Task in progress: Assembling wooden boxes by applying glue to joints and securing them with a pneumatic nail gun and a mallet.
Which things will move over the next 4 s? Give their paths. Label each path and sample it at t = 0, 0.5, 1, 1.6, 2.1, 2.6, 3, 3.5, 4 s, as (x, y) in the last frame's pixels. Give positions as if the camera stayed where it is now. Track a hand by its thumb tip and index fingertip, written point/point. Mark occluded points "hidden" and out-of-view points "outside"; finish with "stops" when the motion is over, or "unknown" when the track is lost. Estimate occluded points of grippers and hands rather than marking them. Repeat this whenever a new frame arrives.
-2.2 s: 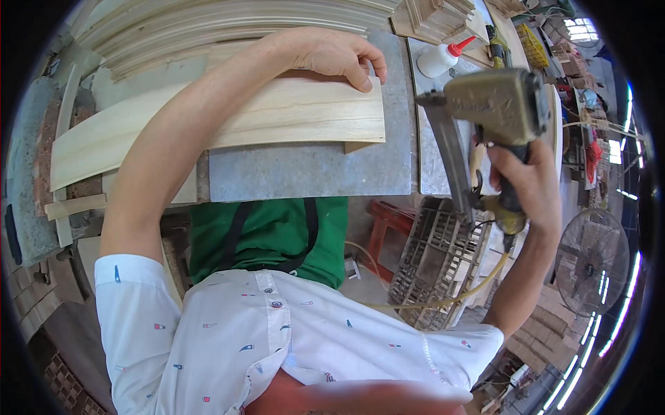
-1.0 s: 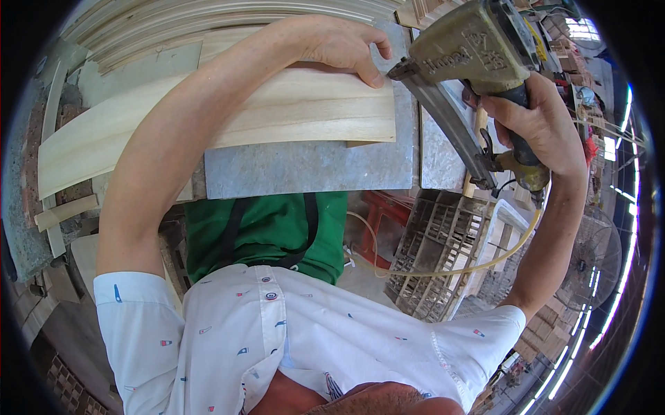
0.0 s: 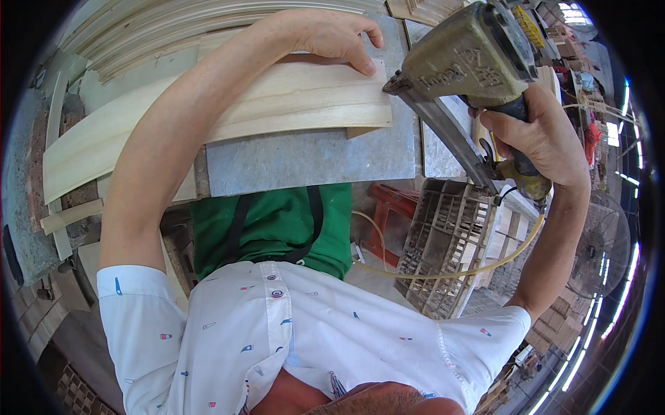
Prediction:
long pale wooden board: (231, 106) (206, 112) (192, 108) (85, 193) (125, 150) (136, 169) (149, 158) (244, 127) (243, 88)
pneumatic nail gun: (478, 91) (473, 115) (429, 124) (440, 136) stops
short wooden end piece: (359, 132) (363, 133) (367, 131) hidden hidden hidden hidden hidden (93, 162)
short wooden end piece: (216, 46) (216, 46) (216, 46) (216, 46) (216, 46) (228, 56) (274, 26) (417, 109) (377, 149)
left hand: (374, 75)/(376, 50) (287, 115)/(311, 53) (193, 137)/(224, 52) unknown
right hand: (483, 115)/(493, 113) (468, 126)/(475, 123) (414, 134)/(437, 111) (203, 260)/(171, 180) (349, 123)/(343, 92) (248, 68)/(239, 33) (308, 63)/(302, 1) (384, 152)/(404, 99) (362, 149)/(376, 87)

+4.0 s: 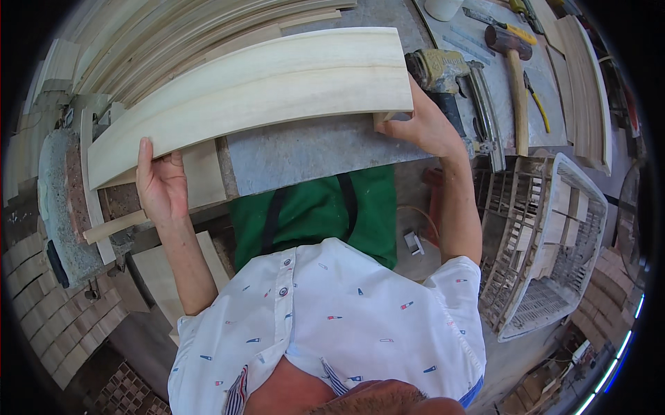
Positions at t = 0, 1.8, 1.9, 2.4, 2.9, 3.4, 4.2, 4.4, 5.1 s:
long pale wooden board: (249, 88) (230, 99) (230, 100) (226, 98) (219, 98) (216, 101) (219, 99) (218, 98) (256, 106)
pneumatic nail gun: (452, 91) (452, 91) (452, 91) (452, 91) (452, 88) (496, 95) (479, 109) (480, 109) (516, 127)
short wooden end piece: (120, 179) (122, 183) (123, 183) (119, 185) (112, 189) (108, 191) (112, 188) (111, 188) (115, 179)
short wooden end piece: (383, 120) (395, 116) (395, 116) (391, 117) hidden hidden hidden hidden (398, 114)
left hand: (141, 147)/(143, 131) (379, 104)/(400, 75) (379, 104)/(400, 74) (380, 106)/(401, 74) (386, 105)/(404, 75) (391, 103)/(402, 85) (391, 100)/(412, 79) (391, 101)/(410, 80) (375, 52)/(389, 39)
right hand: (383, 127)/(383, 57) (378, 126)/(381, 59) (378, 125)/(381, 59) (386, 127)/(389, 62) (437, 102)/(467, 71) (495, 98)/(505, 99) (511, 146)/(529, 140) (510, 145)/(528, 139) (501, 155)/(513, 163)

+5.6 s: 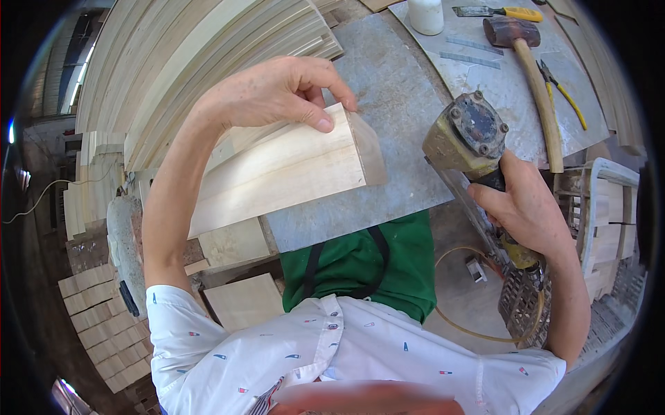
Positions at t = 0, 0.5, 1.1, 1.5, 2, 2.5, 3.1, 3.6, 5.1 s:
long pale wooden board: (260, 176) (258, 178) (254, 181) (255, 180) (267, 174) (259, 188) (271, 187) (270, 190) (228, 198)
pneumatic nail gun: (476, 166) (472, 169) (474, 169) (471, 171) (474, 170) (483, 167) (363, 48) (357, 49) (469, 95)
short wooden end piece: (368, 147) (368, 149) (367, 146) (370, 165) (367, 147) (368, 184) (370, 182) (369, 184) (323, 203)
left hand: (335, 130)/(349, 110) (336, 130)/(347, 112) (334, 128)/(348, 101) (336, 122)/(348, 99) (332, 126)/(341, 97) (338, 119)/(349, 88) (345, 117)/(347, 82) (348, 118)/(349, 81) (204, 188)/(190, 164)
right hand: (478, 189)/(498, 180) (476, 193)/(493, 178) (475, 190)/(495, 180) (473, 189)/(494, 185) (471, 195)/(485, 169) (490, 185)/(503, 174) (405, 56)/(436, 41) (392, 65)/(421, 45) (491, 122)/(490, 85)

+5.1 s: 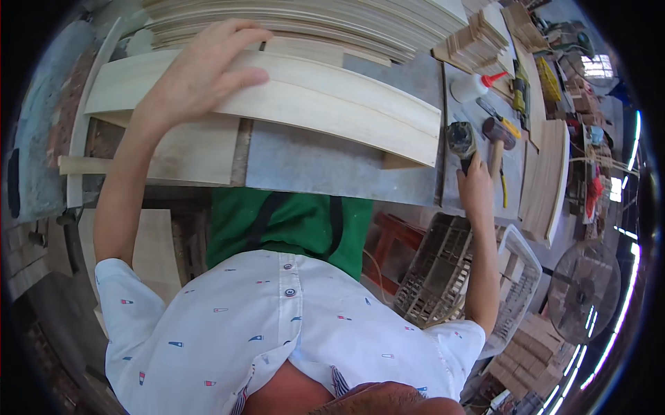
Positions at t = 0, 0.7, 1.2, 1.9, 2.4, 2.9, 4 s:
long pale wooden board: (275, 95) (287, 125) (255, 141) (277, 143) (276, 145) (261, 143) (290, 141)
pneumatic nail gun: (462, 150) (445, 195) stops
short wooden end piece: (112, 118) (117, 52) (112, 122) (114, 139) (116, 141) (125, 134) (120, 134)
short wooden end piece: (400, 162) (493, 152) (449, 149) (430, 148) (432, 145) (422, 149) (440, 147)
left hand: (257, 65)/(267, 30) (227, 124)/(220, 115) (263, 171)/(257, 168) (264, 171)/(272, 131) (264, 170)/(273, 130) (272, 170)/(276, 129) (273, 166)/(284, 128)
right hand: (462, 172)/(476, 153) (461, 159)/(447, 139) (464, 167)/(450, 135) (472, 170)/(475, 150) (435, 11)/outside (452, 20)/outside (517, 89)/(523, 71)

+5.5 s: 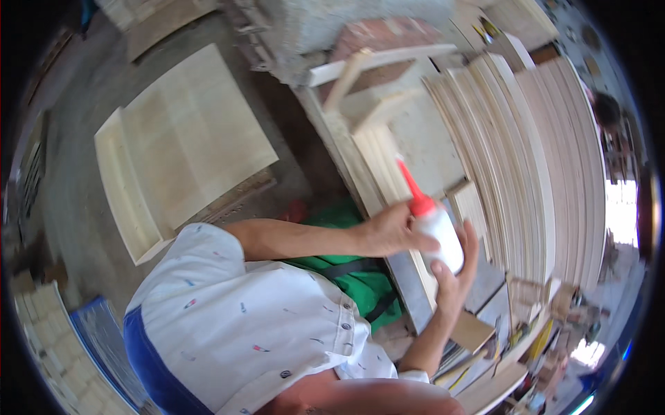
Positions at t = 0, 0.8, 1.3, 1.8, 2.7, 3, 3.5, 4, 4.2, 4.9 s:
long pale wooden board: (400, 202) (413, 210) (409, 207) (407, 209) (409, 214) (408, 220) (399, 232) (399, 232) (399, 232) (410, 240)
white glue bottle with red nozzle: (436, 233) (499, 158) (480, 125) (477, 123) (486, 115) (494, 111) (541, 312) (498, 384) (501, 376) (499, 377)
short wooden end piece: (384, 109) (389, 109) (392, 108) (393, 110) (391, 112) (394, 110) (384, 108) (384, 108) (384, 108) (409, 131)
short wooden end piece: (472, 332) (476, 318) (478, 322) (476, 326) (477, 334) (476, 336) (467, 332) stops
left hand: (436, 251)/(444, 213) (375, 127)/(375, 101) (373, 126)/(372, 113) (373, 128)/(371, 115) (373, 129)/(370, 118) (372, 129)/(370, 118) (370, 164)/(373, 132) (443, 338)/(482, 314) (449, 345)/(491, 317) (452, 343)/(491, 316)
right hand: (436, 263)/(464, 227) (509, 170)/(514, 145) (484, 126)/(496, 111) (480, 123)/(496, 108) (491, 116)/(506, 100) (500, 112)/(513, 101) (547, 320)/(557, 305) (505, 387)/(510, 386) (508, 379)/(513, 377) (506, 380)/(511, 381)

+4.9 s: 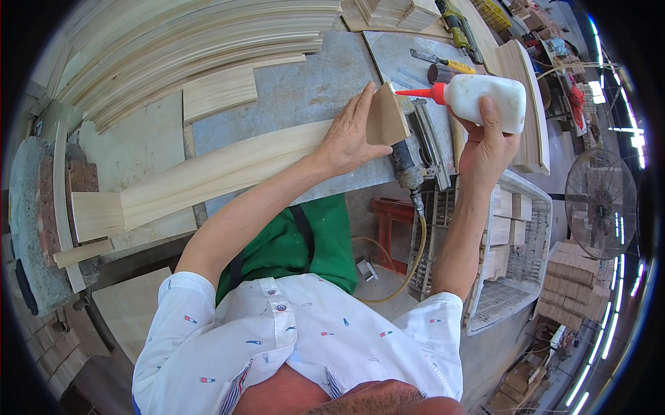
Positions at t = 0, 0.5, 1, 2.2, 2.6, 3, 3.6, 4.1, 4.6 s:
long pale wooden board: (249, 161) (247, 162) (246, 163) (213, 176) (211, 175) (197, 174) (192, 174) stops
white glue bottle with red nozzle: (481, 101) (495, 135) (525, 153) (349, 50) stops
short wooden end piece: (387, 116) (387, 116) (387, 117) (373, 126) (381, 122) (351, 116) (346, 113) (344, 113) (338, 113)
left hand: (387, 150)/(368, 82) (388, 150)/(369, 82) (385, 150)/(366, 84) (175, 242)/(168, 228) (154, 188)/(153, 174) (127, 191)/(127, 180) (146, 185)/(140, 174) (139, 191)/(132, 182) (129, 197)/(123, 187)
right hand: (487, 99)/(498, 88) (499, 134)/(513, 120) (525, 154)/(538, 136) (352, 82)/(352, 73) (413, 128)/(422, 118) (375, 123)/(378, 122) (360, 122)/(365, 118) (363, 122)/(369, 119) (357, 123)/(364, 124)

